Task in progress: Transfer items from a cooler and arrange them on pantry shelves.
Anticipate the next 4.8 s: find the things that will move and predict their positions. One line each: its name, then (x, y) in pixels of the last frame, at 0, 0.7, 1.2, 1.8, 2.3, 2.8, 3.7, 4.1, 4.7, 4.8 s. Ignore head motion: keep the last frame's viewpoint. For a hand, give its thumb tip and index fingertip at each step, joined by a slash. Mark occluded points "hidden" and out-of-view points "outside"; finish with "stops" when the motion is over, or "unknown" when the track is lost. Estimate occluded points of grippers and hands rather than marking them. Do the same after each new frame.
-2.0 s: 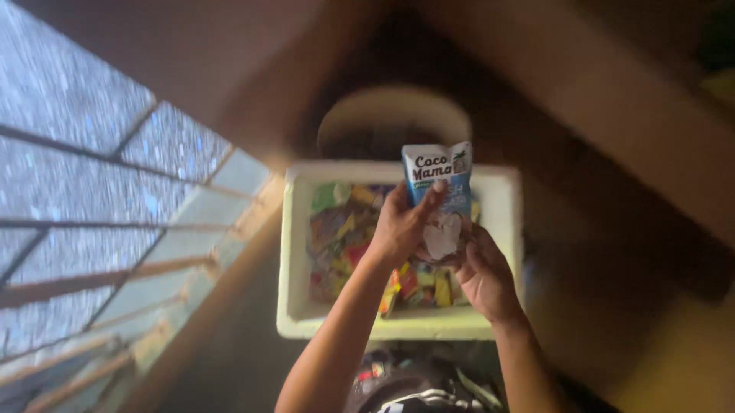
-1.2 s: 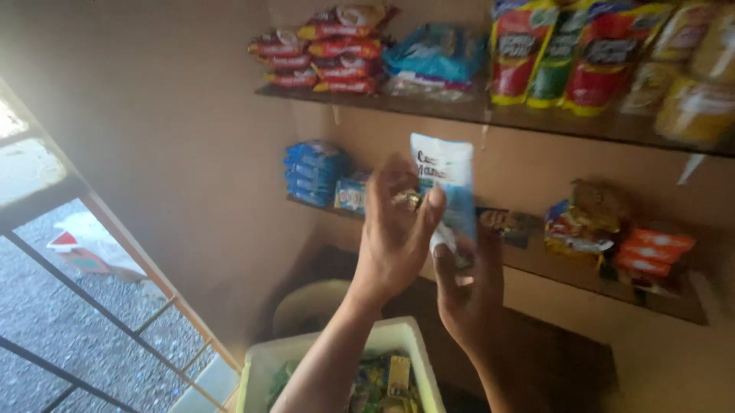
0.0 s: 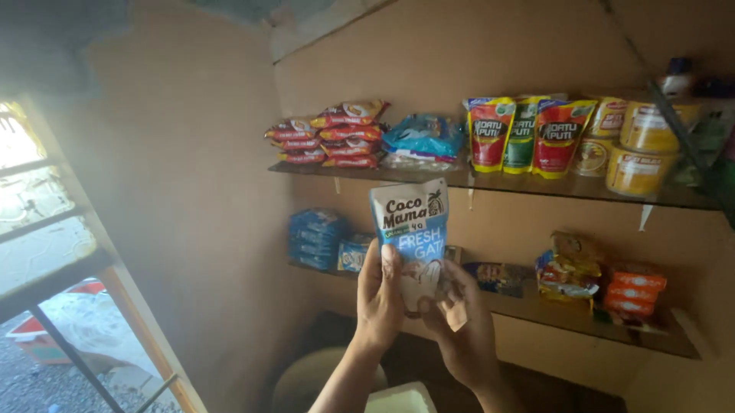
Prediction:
Coco Mama blue and white pouch: (412, 243) (506, 170) (523, 127) (521, 131) hidden hidden hidden hidden hidden hidden
left hand: (388, 251)/(406, 240) (495, 188)/(488, 169) (513, 160)/(499, 132) (501, 164)/(500, 157) (421, 339)/(421, 326) outside outside outside outside outside
right hand: (426, 305)/(440, 261) (495, 216)/(525, 184) (515, 171)/(530, 146) (523, 170)/(544, 151) (438, 335)/(442, 328) outside outside outside outside outside

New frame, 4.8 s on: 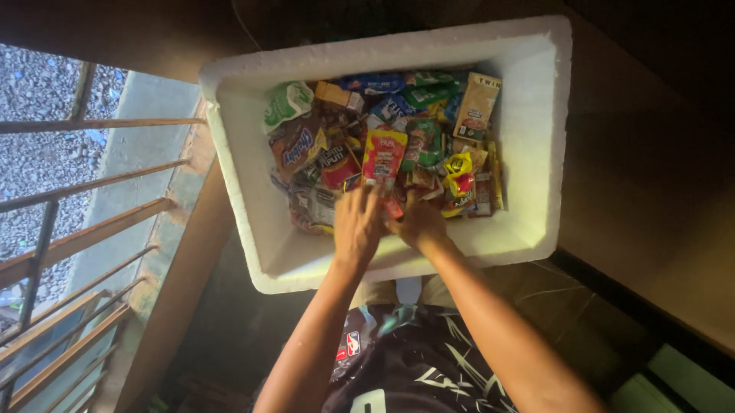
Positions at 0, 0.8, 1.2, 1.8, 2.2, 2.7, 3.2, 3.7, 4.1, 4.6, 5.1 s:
orange soap box: (393, 208) (455, 214) hidden hidden hidden hidden hidden hidden hidden hidden hidden
left hand: (374, 203)/(373, 178) (429, 212)/(425, 200) unknown
right hand: (385, 221)/(407, 194) (468, 226)/(478, 201) unknown

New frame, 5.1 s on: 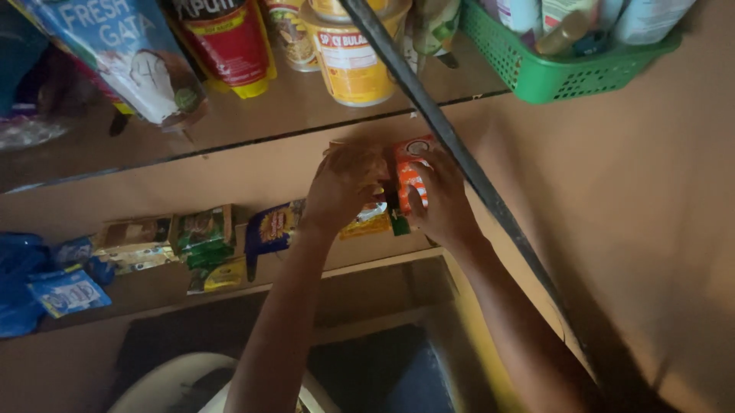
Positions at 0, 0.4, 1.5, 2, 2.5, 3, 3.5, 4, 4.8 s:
left hand: (372, 186)/(378, 158) (378, 185)/(380, 159) outside outside outside outside outside unknown
right hand: (412, 188)/(409, 159) (409, 198)/(412, 171) outside outside outside outside outside outside outside

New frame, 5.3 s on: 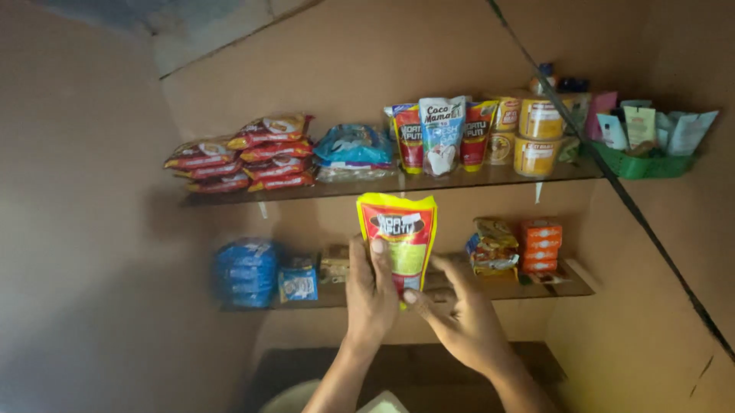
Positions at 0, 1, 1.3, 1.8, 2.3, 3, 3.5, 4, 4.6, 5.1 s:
red and yellow Datu Puti pouch: (399, 244) (505, 131) (504, 129) (506, 128) (502, 133) stops
red and yellow Datu Puti pouch: outside outside outside outside outside outside outside outside (376, 375) (468, 231)
left hand: (380, 244)/(385, 237) (484, 158)/(471, 138) (480, 159)/(476, 152) (479, 164)/(467, 152) (464, 211)/(454, 196) outside outside outside (367, 356)/(376, 354) (457, 212)/(440, 199)
right hand: (411, 297)/(418, 262) (498, 164)/(515, 139) (491, 163)/(506, 144) (490, 165)/(504, 146) (483, 199)/(504, 168) outside outside outside (403, 405)/(395, 401) (468, 270)/(477, 242)

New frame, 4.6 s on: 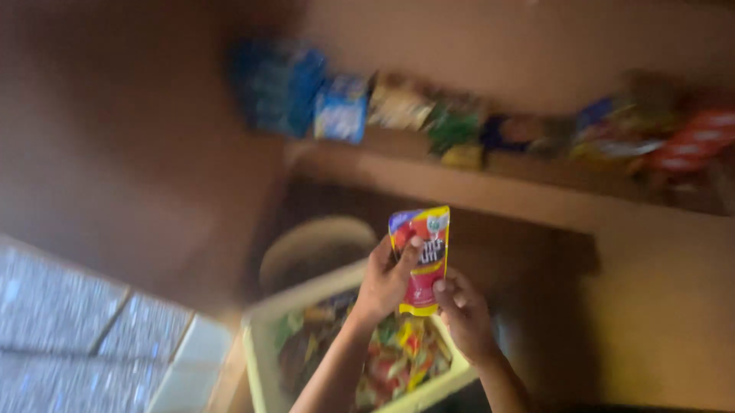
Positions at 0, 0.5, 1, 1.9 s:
red and yellow Datu Puti pouch: (420, 259) outside outside (680, 97)
left hand: (418, 242)/(427, 239) outside outside (693, 79)/(698, 69)
right hand: (441, 290)/(430, 279) (685, 200)/(731, 144) outside (657, 154)/(710, 93)

